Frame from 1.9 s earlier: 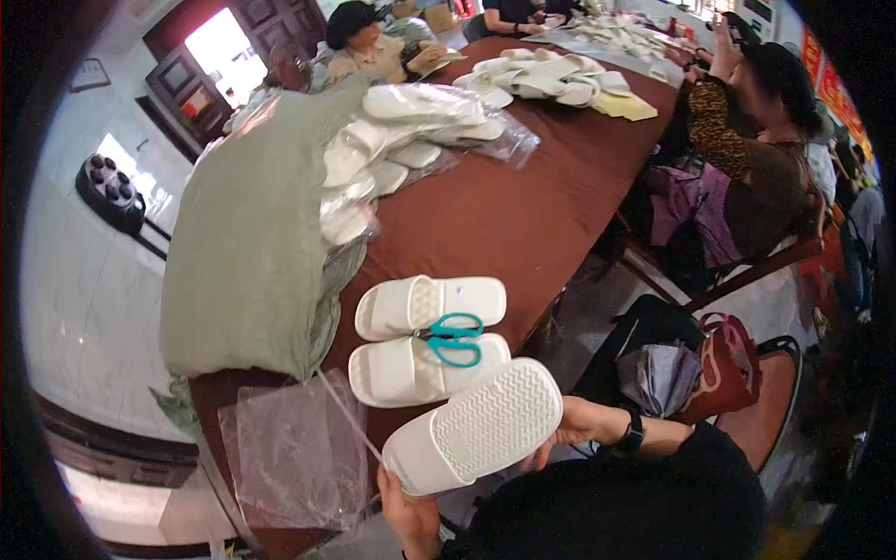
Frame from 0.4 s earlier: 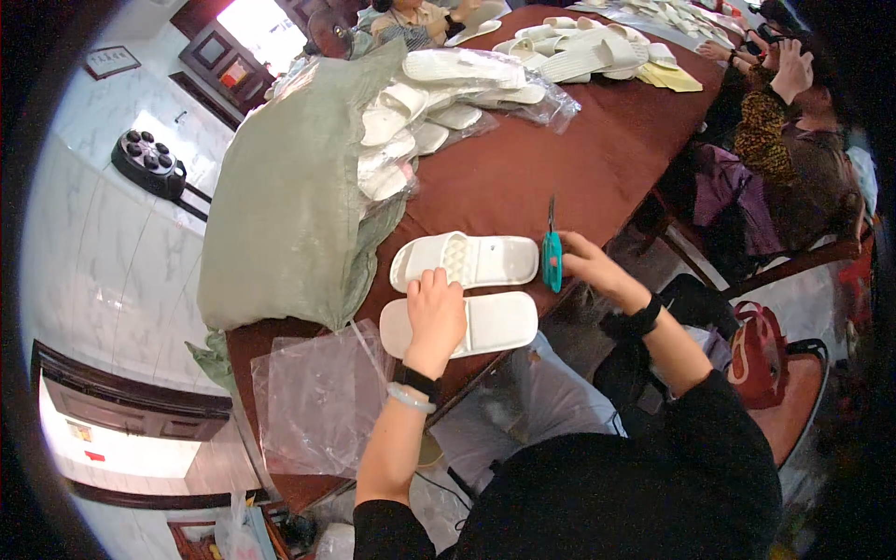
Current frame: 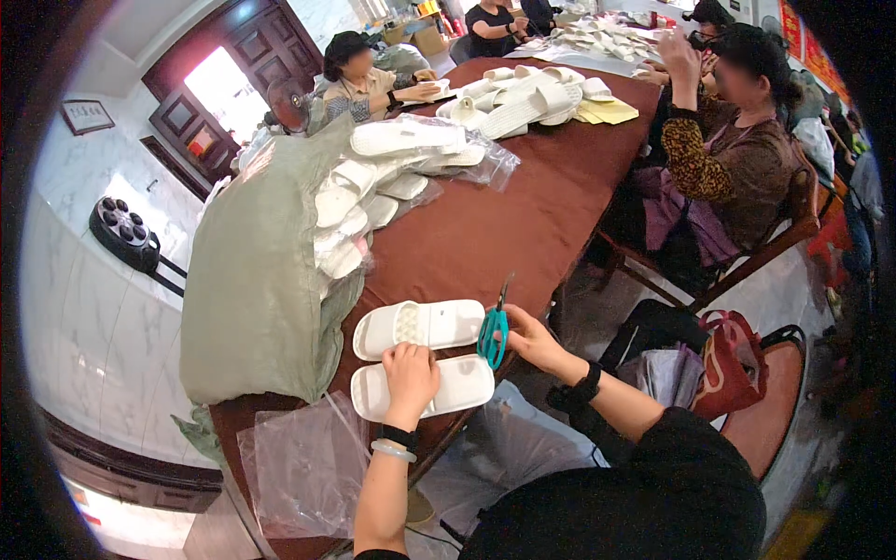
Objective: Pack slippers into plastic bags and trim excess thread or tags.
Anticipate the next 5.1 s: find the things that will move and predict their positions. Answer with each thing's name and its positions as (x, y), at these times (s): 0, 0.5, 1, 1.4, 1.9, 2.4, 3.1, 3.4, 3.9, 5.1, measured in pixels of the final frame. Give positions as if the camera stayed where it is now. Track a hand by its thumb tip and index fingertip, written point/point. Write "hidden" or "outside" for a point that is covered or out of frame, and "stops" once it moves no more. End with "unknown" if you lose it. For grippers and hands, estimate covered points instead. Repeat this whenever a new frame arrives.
teal-handled scissors: (494, 329) (479, 411) (459, 389) (475, 362) (419, 310) (421, 283) hidden hidden hidden (602, 358)
white slipper: (427, 386) (416, 392) (409, 404) (409, 402) (409, 402) (409, 402) (428, 403) (413, 401) (411, 416) (483, 455)
white slipper: (420, 326) (420, 326) (420, 326) (420, 326) (419, 334) (401, 305) (533, 367) (516, 388) (534, 405) (563, 428)
left hand: (429, 363)/(428, 362) (407, 412)/(405, 406) (388, 441)/(387, 437) outside (382, 524)/(382, 523) (442, 522)/(431, 509) (374, 384)/(358, 385) (358, 380)/(356, 377) (352, 396)/(356, 390) (420, 431)/(433, 431)
right hand: (495, 332)/(494, 311) (480, 410)/(468, 425) (451, 381)/(440, 401) (467, 370)/(461, 358) (409, 321)/(411, 298) (411, 292)/(414, 278) (528, 381)/(520, 354) (496, 373)/(488, 345) (482, 397)/(470, 368) (609, 379)/(574, 372)

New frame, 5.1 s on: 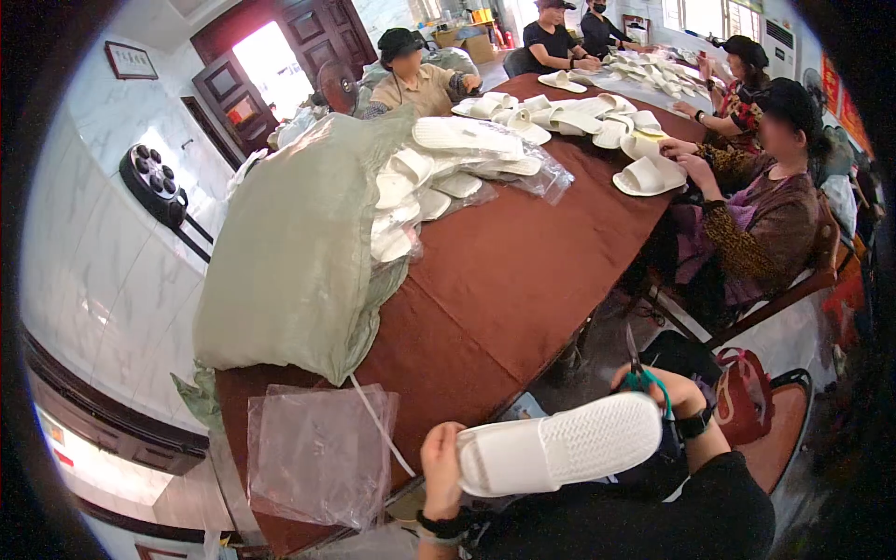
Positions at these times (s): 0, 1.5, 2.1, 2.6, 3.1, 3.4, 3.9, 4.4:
teal-handled scissors: (640, 375) (454, 206) (578, 222) (542, 192) (438, 72) (470, 60) (291, 57) (141, 314)
white slipper: hidden (406, 220) (522, 286) (502, 322) (421, 181) (493, 252) (493, 266) (493, 266)
white slipper: hidden (418, 183) (543, 246) (526, 254) (413, 116) (468, 176) (493, 225) (493, 225)
clear plastic bag: hidden (408, 215) (530, 308) (517, 305) (431, 143) (469, 167) (332, 154) (243, 392)
left hand: (453, 427)/(465, 428) (380, 490)/(352, 476) (392, 471)/(359, 451) (421, 450)/(384, 428) (395, 450)/(364, 437) (395, 446)/(364, 434) (384, 450)/(353, 441) (369, 484)/(345, 472)
right hand: (647, 394)/(610, 386) (442, 198)/(442, 190) (574, 231)/(580, 216) (517, 207)/(520, 191) (421, 72)/(426, 56) (449, 74)/(451, 51) (263, 107)/(265, 98) (132, 334)/(127, 325)

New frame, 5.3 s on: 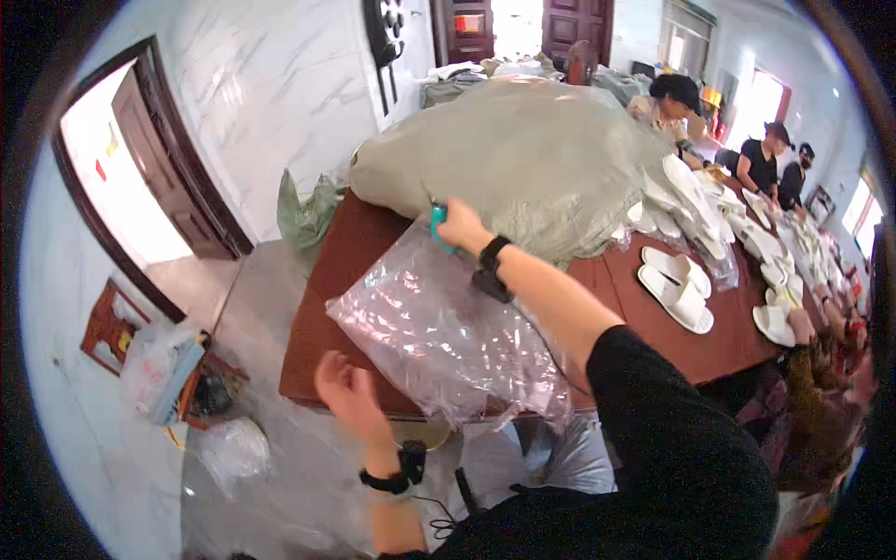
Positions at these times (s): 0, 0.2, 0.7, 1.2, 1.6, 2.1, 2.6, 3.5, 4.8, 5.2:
teal-handled scissors: (438, 218) (427, 245) (652, 282) (680, 300) (694, 307) (657, 303) (676, 348) (624, 297) (565, 282) (569, 320)
white slipper: (675, 298) (675, 298) (675, 298) (675, 298) (675, 298) (675, 298) (675, 298) (675, 298) (415, 304) (437, 307)
white slipper: (676, 270) (676, 270) (676, 270) (679, 273) (688, 275) (678, 281) (659, 286) (659, 286) (515, 271) (519, 316)
clear plastic bag: (451, 325) (434, 325) (454, 320) (514, 333) (472, 331) (467, 326) (471, 371) (447, 333) (490, 315) (490, 315)
left hand: (356, 370)/(334, 352) (455, 383)/(440, 355) (430, 381)/(415, 350) (548, 378)/(544, 335) (506, 402)/(492, 360) (494, 398)/(476, 350) (449, 382)/(432, 338) (422, 334)/(416, 297) (402, 350)/(390, 326) (412, 341)/(405, 320)
right hand: (438, 218)/(445, 214) (428, 254)/(431, 240) (643, 293)/(653, 280) (670, 304)/(680, 300) (685, 307)/(695, 300) (650, 312)/(654, 298) (666, 354)/(671, 338) (621, 316)/(620, 292) (571, 254)/(553, 263) (563, 305)/(560, 297)

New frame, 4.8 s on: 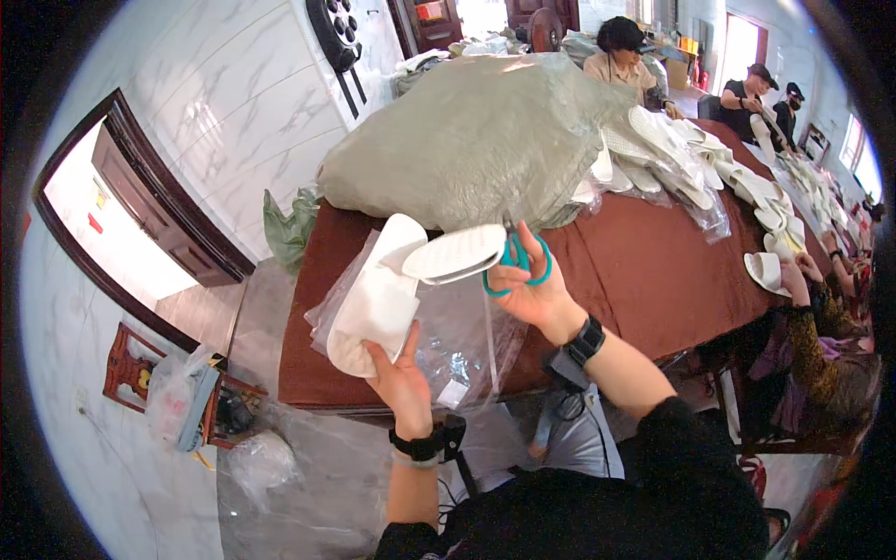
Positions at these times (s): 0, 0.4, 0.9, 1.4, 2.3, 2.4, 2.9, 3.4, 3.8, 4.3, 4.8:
teal-handled scissors: (515, 256) (540, 293) (540, 385) (515, 359) (630, 340) (642, 337) (648, 310) (630, 341) (488, 430) (488, 424) (693, 346)
white slipper: (378, 297) (402, 297) (467, 303) (467, 318) (403, 330) (427, 336) (474, 362) (486, 374) (281, 432) (325, 459) (603, 292)
white slipper: (456, 253) (484, 296) (534, 352) (515, 379) (566, 303) (584, 275) (574, 350) (560, 359) (266, 387) (360, 421) (635, 269)
left hand: (365, 342)/(357, 321) (374, 333)/(371, 313) (438, 325)/(434, 309) (434, 336)/(433, 321) (353, 364)/(360, 348) (375, 364)/(385, 347) (438, 355)/(484, 334) (451, 372)/(473, 350) (300, 428)/(300, 406) (300, 474)/(305, 448) (433, 379)/(433, 358)
right hand: (520, 225)/(496, 238) (529, 279)/(530, 270) (535, 381)/(500, 391) (505, 365)/(502, 362) (591, 326)/(580, 292) (616, 325)/(598, 291) (614, 343)/(619, 319) (611, 333)/(619, 321) (481, 433)/(473, 410) (467, 442)/(457, 419) (687, 327)/(679, 320)

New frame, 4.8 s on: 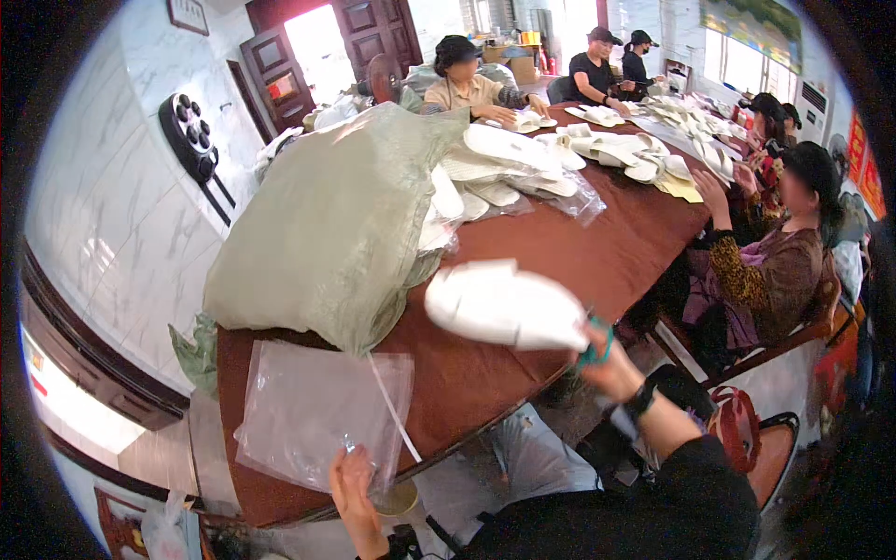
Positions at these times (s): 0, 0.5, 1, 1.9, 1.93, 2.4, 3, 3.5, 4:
teal-handled scissors: (598, 340) (494, 239) (490, 251) (507, 225) (512, 219) (600, 172) (459, 203) (396, 376) (359, 353)
white slipper: hidden hidden hidden hidden hidden (444, 215) (364, 339) (322, 368) (343, 393)
white slipper: hidden hidden hidden hidden hidden (535, 162) (408, 286) (355, 312) (364, 327)
clear plastic bag: hidden hidden hidden (528, 221) (530, 219) (465, 197) (356, 267) (212, 272) (215, 385)
bagged pair of white slippers: hidden (443, 212) (454, 220) (474, 291) stops
left hand: (354, 471)/(349, 450) (363, 450)/(341, 435) (362, 450)/(342, 437) (369, 477)/(349, 459) (369, 480)/(349, 462) (380, 434)/(306, 398) (252, 246)/(274, 239) (119, 277)/(130, 251) (222, 452)/(206, 447)
right hand: (583, 325)/(573, 321) (477, 229)/(481, 234) (471, 249)/(474, 243) (512, 230)/(510, 211) (519, 223)/(515, 206) (571, 166)/(574, 147) (435, 209)/(435, 187) (390, 389)/(389, 360) (352, 363)/(355, 337)

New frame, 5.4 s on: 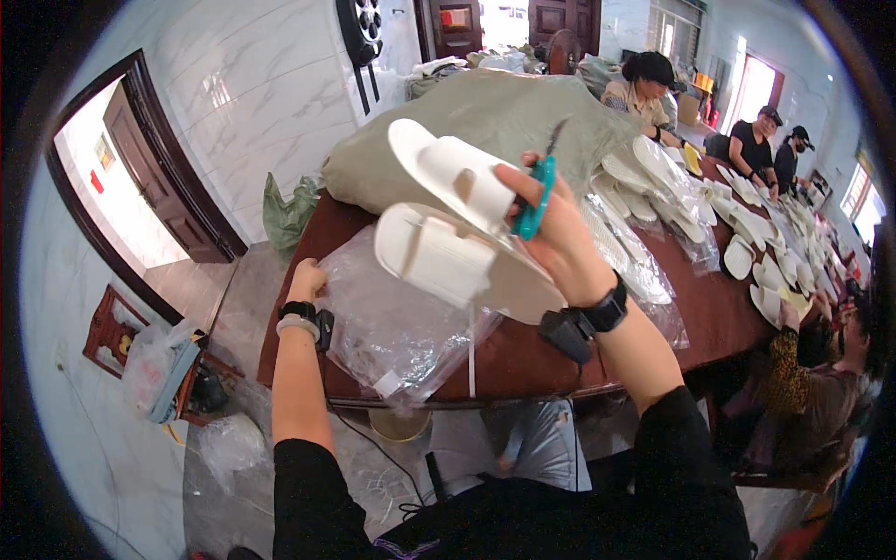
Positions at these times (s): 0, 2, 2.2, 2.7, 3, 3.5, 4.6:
teal-handled scissors: (538, 189) (456, 363) (438, 351) (445, 330) (475, 339) (403, 363) (602, 339)
white slipper: (462, 266) (432, 350) (410, 356) (415, 358) (422, 349) (390, 357) (578, 288)
white slipper: (459, 176) (425, 295) (425, 295) (425, 295) (425, 295) (425, 295) (433, 293)
clear plastic bag: (399, 322) (382, 296) stops
left hand: (317, 279)/(317, 266) (413, 336)/(409, 333) (406, 345)/(406, 341) (199, 399)/(209, 388) (251, 443)/(250, 441) (334, 435)/(339, 430) (379, 291)/(375, 294)
right hand: (499, 170)/(516, 159) (448, 341)/(437, 371) (419, 335)/(421, 362) (433, 325)/(431, 332) (459, 346)/(460, 322) (404, 382)/(414, 341) (593, 307)/(575, 284)

